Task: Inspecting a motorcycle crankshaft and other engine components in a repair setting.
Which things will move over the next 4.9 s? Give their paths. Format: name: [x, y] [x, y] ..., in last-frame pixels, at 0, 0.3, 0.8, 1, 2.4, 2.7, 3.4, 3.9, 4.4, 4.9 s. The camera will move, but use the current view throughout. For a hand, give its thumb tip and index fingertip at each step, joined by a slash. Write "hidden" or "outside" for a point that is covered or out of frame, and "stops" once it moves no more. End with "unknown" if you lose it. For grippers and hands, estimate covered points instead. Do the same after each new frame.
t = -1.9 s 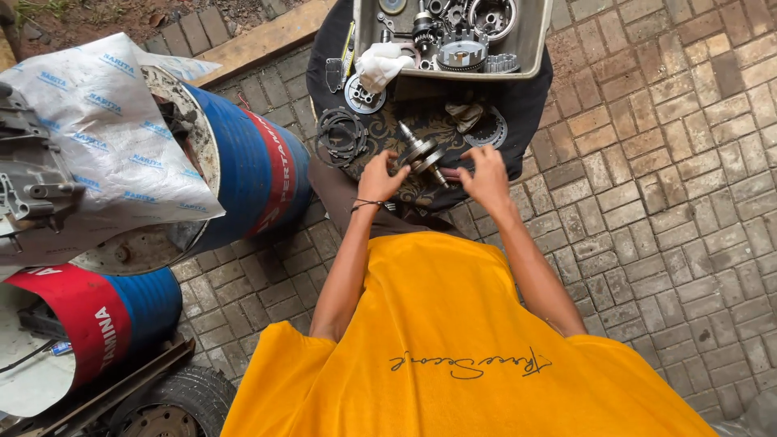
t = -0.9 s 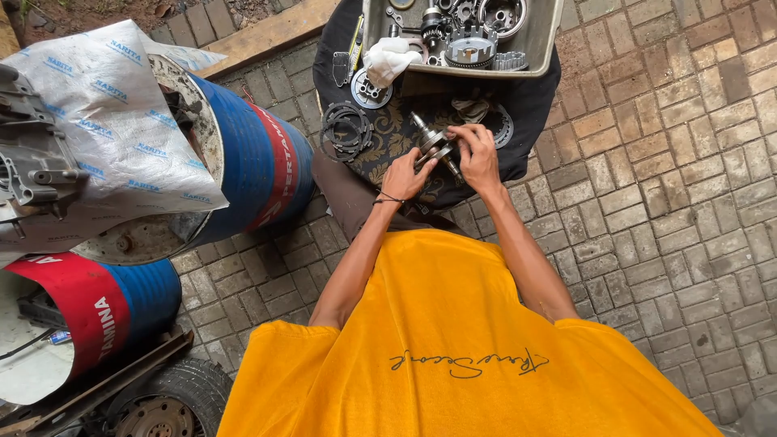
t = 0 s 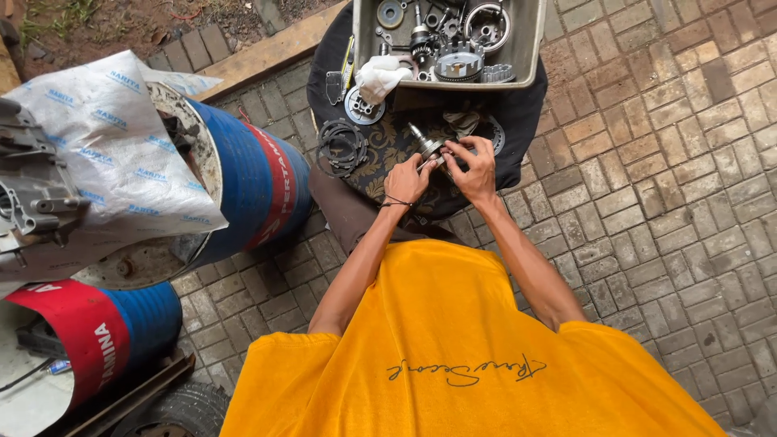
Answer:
right hand: [442, 158]/[441, 146] [444, 156]/[443, 144] [449, 155]/[449, 142] [442, 162]/[440, 152] [456, 150]/[460, 142] [453, 153]/[456, 139] [455, 150]/[452, 138] [457, 144]/[445, 141] [460, 145]/[445, 145] [465, 150]/[448, 148]

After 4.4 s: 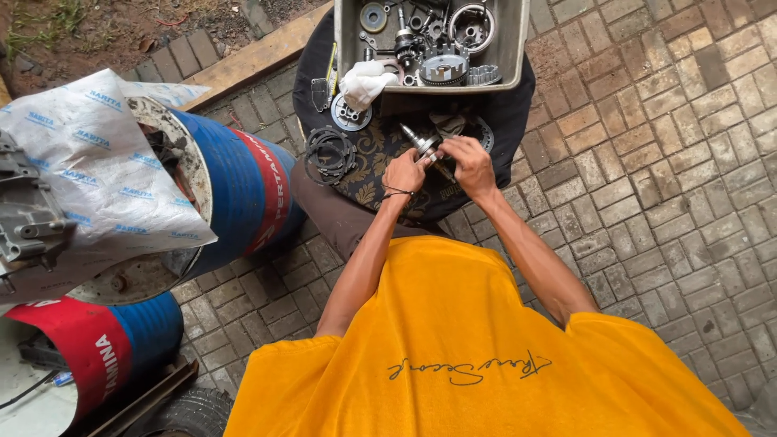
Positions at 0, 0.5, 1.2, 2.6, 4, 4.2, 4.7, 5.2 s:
steel crankshaft with connecting rod: [429, 149] [429, 152] [428, 154] [429, 155] [414, 169] stops
left hand: [429, 160]/[420, 168] [429, 162]/[420, 170] [428, 163]/[419, 171] [426, 164]/[416, 177] [417, 177]/[408, 186] stops
right hand: [453, 149]/[438, 149] [458, 153]/[441, 152] [449, 156]/[432, 156] [434, 133]/[436, 129] [413, 169]/[414, 155] stops

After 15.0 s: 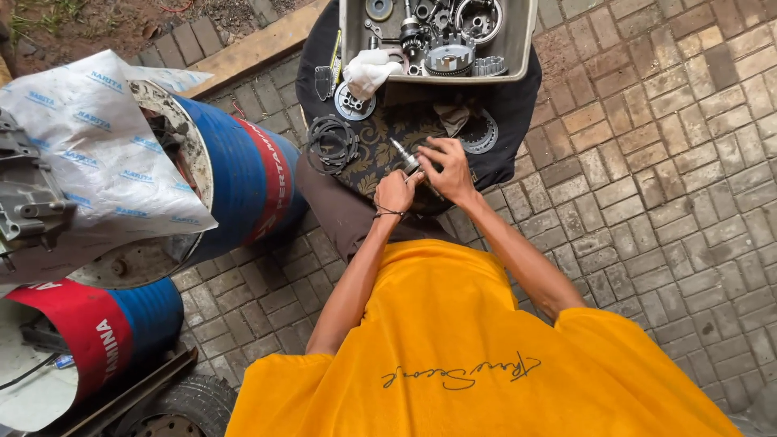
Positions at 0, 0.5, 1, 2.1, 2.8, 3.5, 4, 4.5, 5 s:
left hand: [419, 177]/[409, 190] [418, 178]/[407, 192] [419, 177]/[406, 191] [409, 185]/[397, 199] [406, 182]/[395, 196] [404, 178]/[402, 186] [410, 179]/[407, 185] [409, 186]/[404, 191] [435, 188]/[414, 167]
right hand: [421, 160]/[419, 151] [420, 159]/[418, 150] [444, 136]/[448, 128] [412, 164]/[413, 160] [439, 144]/[441, 141] [420, 171]/[423, 165] [423, 170]/[427, 164] [428, 168]/[432, 163] [437, 171]/[440, 166]

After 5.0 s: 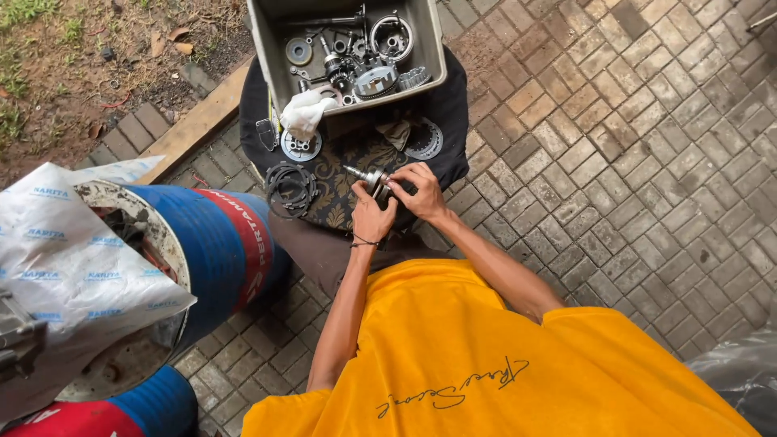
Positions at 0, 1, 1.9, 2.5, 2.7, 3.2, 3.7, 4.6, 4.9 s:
left hand: [392, 200]/[367, 185] [381, 198]/[361, 182] [378, 198]/[359, 177] [380, 197]/[363, 177] [382, 196]/[361, 175] stops
right hand: [390, 183]/[391, 177] [384, 175]/[384, 171] [370, 187]/[371, 182] [377, 187]/[379, 178] [394, 155]/[390, 142] [376, 183]/[375, 168] [377, 180]/[377, 168] [390, 172]/[396, 170] [388, 172]/[394, 171]

